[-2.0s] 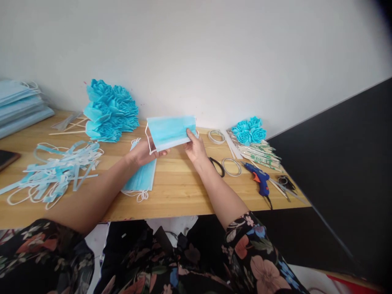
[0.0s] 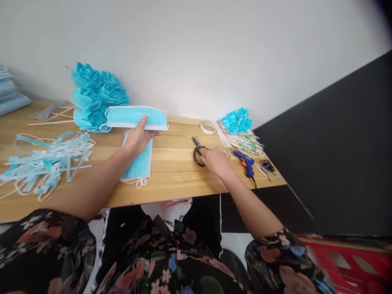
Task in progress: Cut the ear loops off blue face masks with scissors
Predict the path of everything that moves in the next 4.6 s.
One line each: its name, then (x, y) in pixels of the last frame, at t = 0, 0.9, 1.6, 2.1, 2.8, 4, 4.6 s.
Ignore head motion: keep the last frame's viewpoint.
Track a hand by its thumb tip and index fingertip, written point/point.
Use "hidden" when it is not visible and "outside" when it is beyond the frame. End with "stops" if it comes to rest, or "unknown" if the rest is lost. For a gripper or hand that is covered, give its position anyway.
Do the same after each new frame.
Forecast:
black-handled scissors: (198, 151) (177, 140) (170, 131) (173, 135) stops
left hand: (146, 113)/(153, 116) (154, 116)/(154, 118) (153, 116)/(153, 123) (157, 122)/(155, 131) (157, 120)/(154, 129) (158, 122)/(156, 131) (158, 123)/(155, 132)
right hand: (202, 155)/(202, 153) (181, 138)/(172, 142) (167, 126)/(162, 128) (171, 130)/(164, 130) stops

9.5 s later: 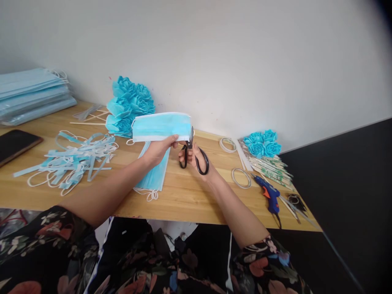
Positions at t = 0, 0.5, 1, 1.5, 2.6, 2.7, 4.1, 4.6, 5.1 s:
blue face mask: (162, 127) (162, 126) (167, 132) (167, 131) (167, 131) (167, 131) (164, 129) (167, 132) (168, 133)
right hand: (194, 142)/(179, 145) (192, 136)/(183, 148) (193, 141)/(187, 154) (194, 141)/(187, 155) (192, 141)/(188, 158) (192, 141)/(188, 157) (195, 141)/(187, 155) (195, 141)/(188, 152) (194, 140)/(190, 155)

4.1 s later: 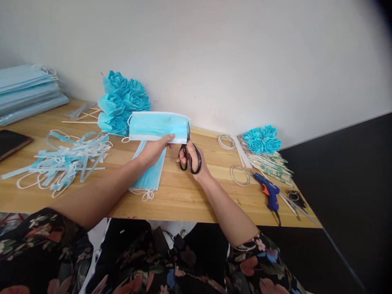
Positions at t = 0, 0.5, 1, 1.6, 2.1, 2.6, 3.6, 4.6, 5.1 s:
blue face mask: (159, 127) (162, 129) (163, 130) (163, 130) (164, 130) (165, 128) (165, 131) stops
left hand: (175, 135)/(169, 140) (176, 138)/(171, 145) (177, 139)/(171, 146) (177, 139)/(171, 146) (178, 139)/(172, 146) (177, 132)/(175, 141) (175, 132)/(175, 140) (176, 134)/(176, 144) (176, 135)/(176, 144)

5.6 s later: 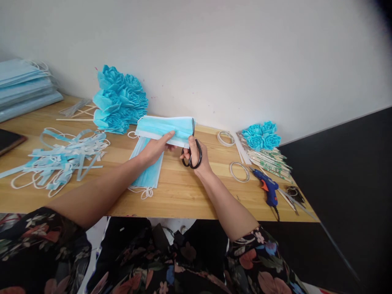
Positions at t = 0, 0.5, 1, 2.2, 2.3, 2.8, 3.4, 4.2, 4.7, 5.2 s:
blue face mask: (165, 130) (165, 130) (162, 127) (158, 125) (159, 125) (158, 125) (155, 122) (147, 119) (152, 120) (153, 121)
black-handled scissors: (192, 147) (192, 147) (190, 149) (187, 149) (187, 149) (188, 148) (188, 148) (185, 153) (187, 151) (188, 149)
left hand: (174, 131)/(174, 140) (176, 131)/(174, 139) (173, 128)/(172, 131) (169, 126)/(170, 127) (171, 126)/(171, 128) (172, 126)/(171, 127) (166, 122)/(165, 124) (158, 117)/(157, 117) (164, 120)/(161, 119) (168, 123)/(165, 123)
right hand: (191, 134)/(187, 150) (190, 134)/(187, 150) (185, 138)/(183, 148) (187, 137)/(175, 139) (187, 138)/(175, 141) (188, 137)/(178, 141) (187, 136)/(175, 138) (184, 143)/(168, 146) (188, 139)/(172, 142) (186, 137)/(174, 143)

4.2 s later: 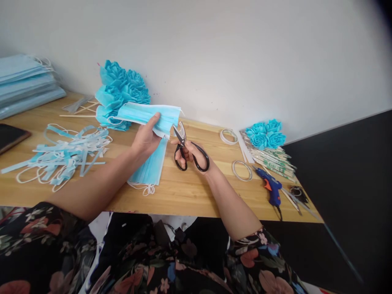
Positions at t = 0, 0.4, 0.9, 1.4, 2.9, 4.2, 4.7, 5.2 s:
blue face mask: (149, 116) (154, 117) (156, 118) (167, 129) (168, 126) (151, 100) (155, 100) (156, 103)
black-handled scissors: (187, 150) (189, 149) (190, 146) (198, 144) (197, 144) (187, 147) stops
left hand: (160, 113)/(159, 114) (167, 117)/(163, 116) (170, 120)/(168, 120) (182, 131)/(183, 136) (180, 129)/(182, 133) (167, 115)/(163, 115) (170, 117)/(165, 114) (171, 119)/(166, 115)
right hand: (186, 140)/(171, 144) (191, 136)/(174, 139) (188, 134)/(176, 140) (198, 129)/(187, 142) (196, 130)/(190, 147) (180, 141)/(173, 138) (176, 144)/(177, 141) (179, 141)/(176, 140)

